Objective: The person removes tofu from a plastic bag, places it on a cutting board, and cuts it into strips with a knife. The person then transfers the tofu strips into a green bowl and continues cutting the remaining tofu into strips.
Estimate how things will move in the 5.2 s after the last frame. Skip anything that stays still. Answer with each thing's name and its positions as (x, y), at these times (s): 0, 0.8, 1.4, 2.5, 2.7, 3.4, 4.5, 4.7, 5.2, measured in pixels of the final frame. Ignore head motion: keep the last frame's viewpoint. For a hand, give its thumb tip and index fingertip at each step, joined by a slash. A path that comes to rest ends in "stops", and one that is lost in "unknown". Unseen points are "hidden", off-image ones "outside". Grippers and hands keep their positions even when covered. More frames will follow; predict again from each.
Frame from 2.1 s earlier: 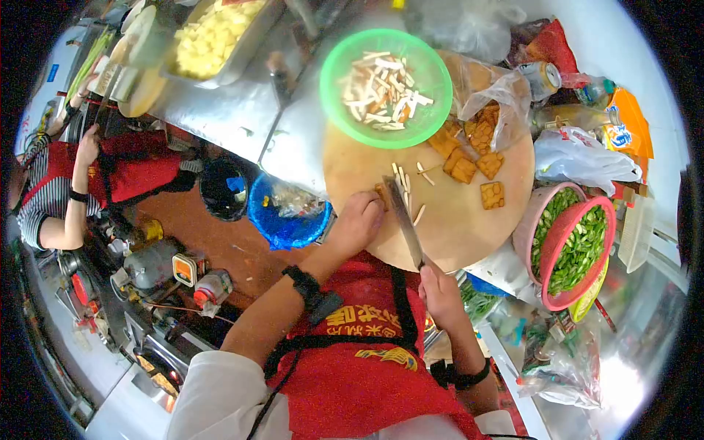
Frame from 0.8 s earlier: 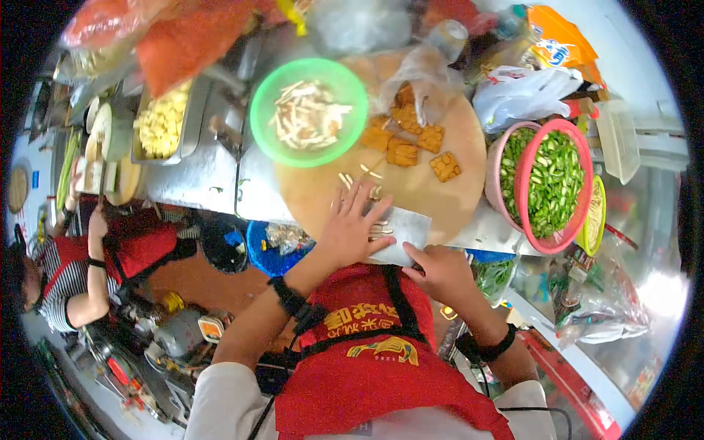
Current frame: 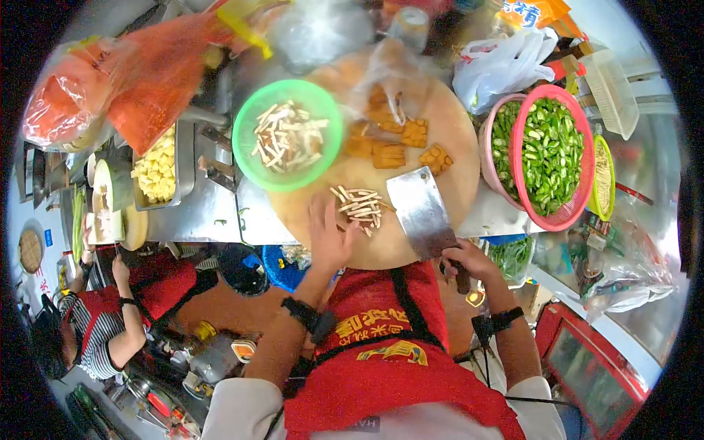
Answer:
steel cleaver: (424, 214) (347, 165) (470, 238) (455, 237) (452, 238) (452, 236) (399, 211) (398, 211) (392, 210)
bunch of tofu strips: (359, 207) (303, 126) hidden hidden hidden hidden hidden hidden hidden
brown tofu slab: (388, 155) (388, 155) (393, 155) (386, 177) (406, 158) (414, 147) (361, 194) stops
left hand: (360, 228)/(341, 201) (312, 140)/(305, 123) (393, 171)/(393, 148) (391, 181)/(382, 168) (411, 155)/(404, 150) (416, 156)/(410, 141) (362, 209)/(348, 183) (364, 208)/(356, 182) (367, 212)/(355, 190)
right hand: (445, 254)/(444, 258) (368, 226)/(372, 233) (476, 278)/(478, 285) (459, 278)/(455, 274) (455, 280)/(450, 278) (455, 278)/(454, 281) (421, 248)/(421, 243) (420, 252)/(418, 237) (413, 248)/(410, 231)

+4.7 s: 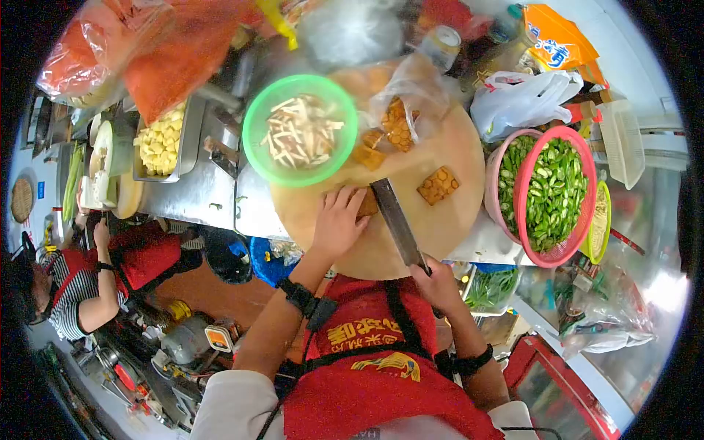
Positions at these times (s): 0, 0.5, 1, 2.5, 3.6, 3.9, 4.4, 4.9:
steel cleaver: (398, 225) (393, 224) (391, 219) (388, 230) (379, 220) (371, 215) (374, 221) (375, 223)
brown tofu slab: (365, 202) (365, 206) (365, 200) (362, 205) (362, 207) (359, 206) (354, 206) (352, 209)
left hand: (365, 216)/(361, 190) (367, 221)/(359, 198) (362, 215)/(362, 202) (363, 211)/(359, 204) (360, 223)/(358, 210) (357, 225)/(357, 213) stops
right hand: (413, 269)/(413, 253) (407, 264)/(407, 247) (407, 253)/(401, 249) (411, 266)/(408, 262) (402, 258)/(400, 247) (390, 252)/(391, 243) (399, 255)/(395, 252) (399, 256)/(393, 252)

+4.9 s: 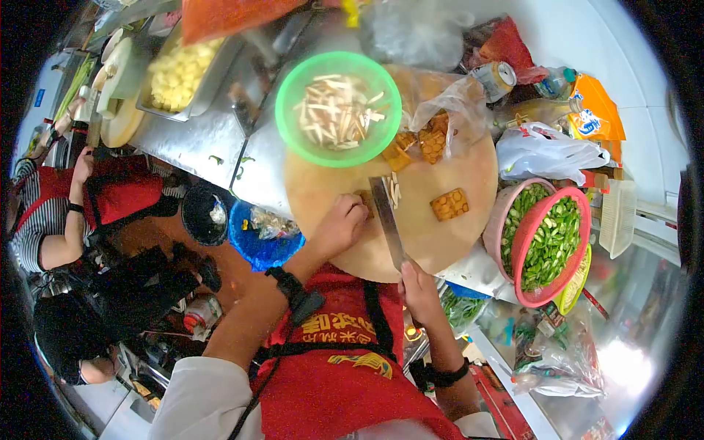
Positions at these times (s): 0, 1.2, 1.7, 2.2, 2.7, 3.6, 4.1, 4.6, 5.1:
steel cleaver: (388, 224) (375, 217) (378, 239) (388, 229) (398, 269) (395, 228) (404, 156) (463, 270) (448, 274)
brown tofu slab: (365, 203) (363, 204) (384, 196) (384, 196) (393, 203) (389, 198) (349, 109) hidden hidden
brown tofu slab: (396, 156) (396, 156) (396, 156) (396, 156) (396, 156) (396, 156) (396, 170) (396, 185) (396, 199)
left hand: (362, 222)/(364, 209) (363, 220)/(362, 211) (358, 222)/(358, 210) (354, 214)/(353, 206) (396, 208)/(400, 178) (397, 212)/(394, 186) (328, 88)/(323, 76) (407, 169)/(423, 144) (397, 189)/(395, 180)
right hand: (406, 263)/(397, 257) (392, 260)/(389, 251) (395, 282)/(393, 267) (404, 275)/(402, 260) (418, 314)/(424, 295) (379, 272)/(380, 277) (403, 214)/(401, 218) (454, 310)/(452, 316) (438, 313)/(436, 319)

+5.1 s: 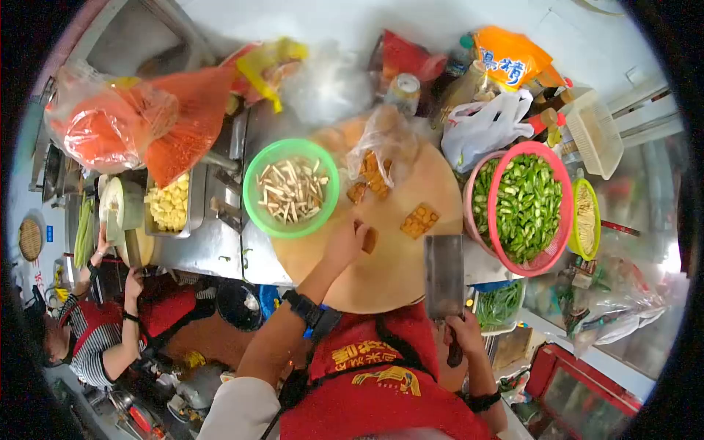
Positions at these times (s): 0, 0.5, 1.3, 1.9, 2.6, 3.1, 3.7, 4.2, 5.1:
steel cleaver: (444, 280) (410, 268) (386, 263) (384, 266) (371, 253) (378, 267) (369, 257) (375, 272) (363, 266)
brown tofu slab: (366, 239) (360, 245) (359, 249) (364, 251) (362, 251) (360, 250) (357, 252) (355, 254) (350, 256)
left hand: (362, 230)/(359, 224) (361, 267)/(364, 252) (354, 268)/(359, 252) (355, 256)/(359, 246) (354, 255)/(356, 247) (356, 260)/(357, 250) (358, 263)/(355, 253) (353, 264)/(354, 253) (349, 269)/(349, 256)
right hand: (449, 318)/(449, 324) (424, 307)/(423, 300) (399, 296)/(402, 278) (401, 296)/(401, 287) (390, 287)/(389, 276) (399, 299)/(397, 288) (390, 288)/(389, 284) (395, 304)/(393, 293) (380, 298)/(383, 293)

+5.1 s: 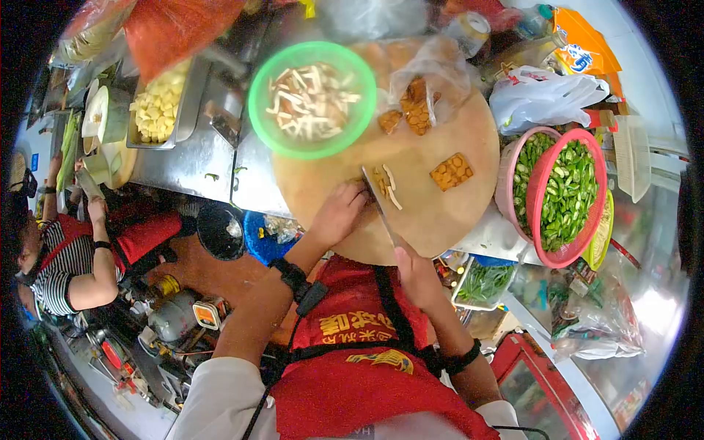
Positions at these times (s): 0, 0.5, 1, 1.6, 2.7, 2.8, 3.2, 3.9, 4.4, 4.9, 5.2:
steel cleaver: (381, 209) (385, 221) (383, 198) (419, 257) (404, 165) (432, 187) (468, 259) (460, 254) (466, 258) stops
brown tofu slab: (366, 194) (365, 192) (386, 186) (393, 192) (338, 108) hidden hidden hidden hidden hidden hidden
brown tofu slab: hidden hidden hidden hidden hidden hidden hidden (428, 116) (419, 119) (394, 175) (369, 181)
left hand: (363, 209)/(366, 194) (357, 204)/(359, 191) (359, 203)/(360, 193) (393, 198)/(398, 167) (314, 97)/(315, 77) (338, 99)/(339, 80) (434, 118)/(431, 75) (451, 92)/(438, 63) (444, 113)/(432, 94) (399, 165)/(393, 150) (366, 184)/(361, 171)
right hand: (397, 252)/(397, 246) (405, 267)/(401, 254) (401, 243)/(400, 229) (439, 303)/(444, 283) (410, 233)/(413, 243) (439, 251)/(440, 260) (460, 302)/(460, 306) (453, 299)/(450, 290) (456, 302)/(453, 302) (463, 298)/(462, 306) (464, 297)/(463, 309)

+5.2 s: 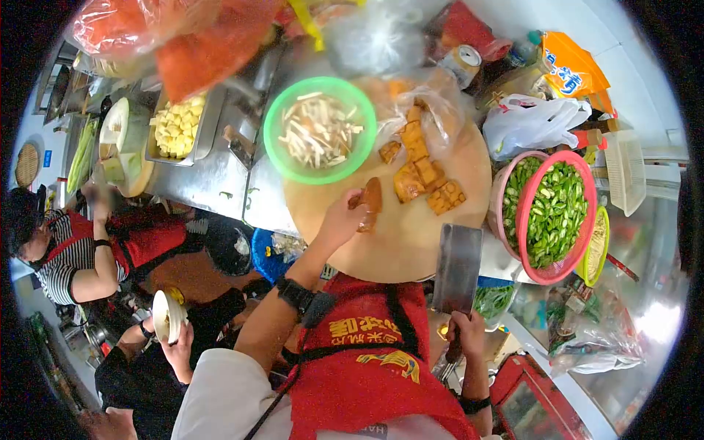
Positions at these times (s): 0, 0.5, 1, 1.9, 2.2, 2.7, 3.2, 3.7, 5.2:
steel cleaver: (458, 272) (446, 273) (450, 283) (422, 213) (423, 226) (417, 233) (408, 231) (407, 237) (400, 221)
brown tofu slab: (370, 205) (334, 208) (334, 208) (380, 213) (395, 211) (385, 216) (385, 216) (387, 217) (391, 218)
brown tofu slab: (409, 183) (400, 191) (416, 186) (392, 203) (401, 207) (394, 213) stops
left hand: (367, 207)/(363, 196) (383, 202)/(383, 190) (412, 199)/(406, 170) (382, 230)/(377, 223) (394, 227)/(396, 198) (382, 231)/(384, 210) (386, 227)/(386, 209) (381, 225)/(386, 214) (383, 228)/(386, 216)
right hand: (456, 312)/(455, 324) (446, 315)/(447, 322) (449, 323)/(449, 330) (436, 255)/(435, 242) (431, 270)/(433, 254) (426, 274)/(429, 256) (419, 271)/(417, 258) (424, 280)/(422, 268) (414, 260)/(412, 247)

